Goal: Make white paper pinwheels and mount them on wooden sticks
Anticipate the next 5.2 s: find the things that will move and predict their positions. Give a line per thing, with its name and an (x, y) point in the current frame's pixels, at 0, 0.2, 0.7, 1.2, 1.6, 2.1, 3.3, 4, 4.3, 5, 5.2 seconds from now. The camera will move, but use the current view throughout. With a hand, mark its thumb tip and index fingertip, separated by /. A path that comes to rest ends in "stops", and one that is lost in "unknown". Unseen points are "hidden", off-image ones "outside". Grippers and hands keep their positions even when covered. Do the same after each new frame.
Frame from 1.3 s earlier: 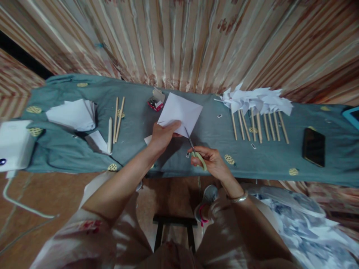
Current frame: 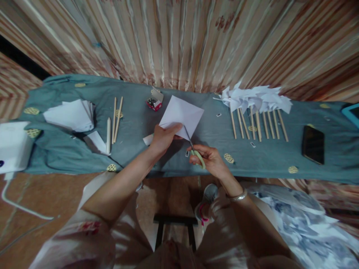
white paper square: (182, 118) (182, 117) (182, 118) (183, 119) (184, 119) (184, 120) (183, 120) (183, 119) (181, 117) (171, 111) (178, 118)
green-handled scissors: (193, 149) (193, 148) (193, 148) (193, 148) (193, 148) (193, 148) (193, 148) (193, 148) (193, 149) (201, 146) (211, 140)
left hand: (184, 124)/(180, 123) (184, 124)/(180, 123) (184, 125)/(181, 124) (186, 125)/(181, 125) (186, 127)/(182, 126) (186, 127)/(182, 127) (185, 126)/(182, 126) (186, 126)/(182, 126) (183, 124)/(180, 124) (176, 118)/(172, 116) (180, 125)/(177, 123)
right hand: (189, 159)/(188, 152) (189, 159)/(188, 152) (189, 158)/(187, 151) (189, 158)/(187, 151) (189, 158)/(188, 151) (189, 158)/(188, 151) (189, 158)/(188, 151) (188, 158)/(187, 151) (188, 160)/(188, 154) (202, 158)/(197, 154) (212, 147)/(205, 145)

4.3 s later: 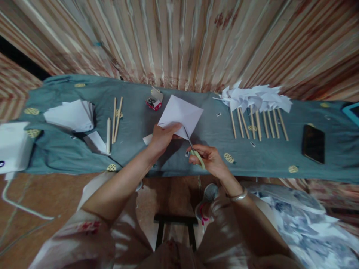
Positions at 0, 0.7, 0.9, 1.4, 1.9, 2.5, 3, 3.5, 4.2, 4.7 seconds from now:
white paper square: (181, 117) (171, 111) (178, 118) (198, 147) (198, 142) (204, 137) (214, 131) (196, 129) (173, 110) (173, 110)
green-handled scissors: (193, 149) (201, 146) (211, 139) (219, 132) (218, 132) (224, 130) (239, 126) (219, 129) (193, 145) (190, 147)
left hand: (183, 124)/(179, 123) (175, 118)/(172, 116) (180, 124)/(177, 123) (192, 152)/(191, 151) (194, 143)/(194, 144) (194, 142)/(192, 145) (192, 136)/(189, 140) (194, 129)/(194, 130) (163, 107)/(168, 107) (163, 109)/(168, 108)
right hand: (188, 159)/(188, 153) (202, 157)/(197, 153) (212, 147)/(205, 145) (212, 141)/(211, 134) (204, 139)/(209, 134) (211, 135)/(217, 133) (222, 131)/(230, 133) (205, 131)/(210, 131) (193, 154)/(186, 151) (188, 157)/(184, 153)

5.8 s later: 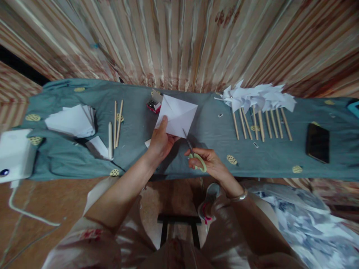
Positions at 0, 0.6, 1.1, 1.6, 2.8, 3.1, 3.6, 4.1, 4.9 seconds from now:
white paper square: (176, 117) (179, 118) (179, 119) (181, 120) (183, 123) (183, 123) (183, 123) (181, 121) (178, 121)
green-handled scissors: (192, 152) (193, 152) (193, 152) (193, 151) (193, 151) (193, 151) (193, 151) (193, 152) (211, 142)
left hand: (167, 115)/(171, 114) (171, 116)/(172, 117) (170, 117)/(173, 118) (173, 119)/(175, 120) (175, 122)/(178, 122) (175, 122)/(178, 122) (174, 122)/(178, 123) (173, 118)/(176, 119) (170, 117)/(173, 117)
right hand: (190, 162)/(186, 157) (189, 161)/(186, 156) (188, 161)/(186, 156) (189, 161)/(187, 155) (188, 160)/(187, 155) (187, 159)/(186, 156) (187, 160)/(187, 155) (187, 161)/(187, 157) (209, 146)/(203, 146)

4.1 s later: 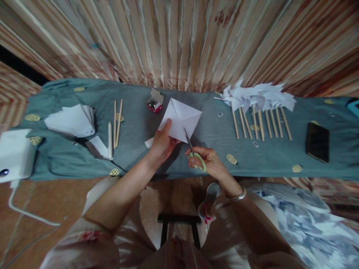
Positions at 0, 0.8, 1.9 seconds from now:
white paper square: (181, 120) (177, 120) (195, 135)
green-handled scissors: (192, 151) (211, 141) (218, 134)
left hand: (173, 118)/(175, 119) (169, 117)/(172, 116) (186, 125)/(196, 129)
right hand: (187, 161)/(187, 156) (208, 146)/(203, 145) (206, 139)/(209, 135)

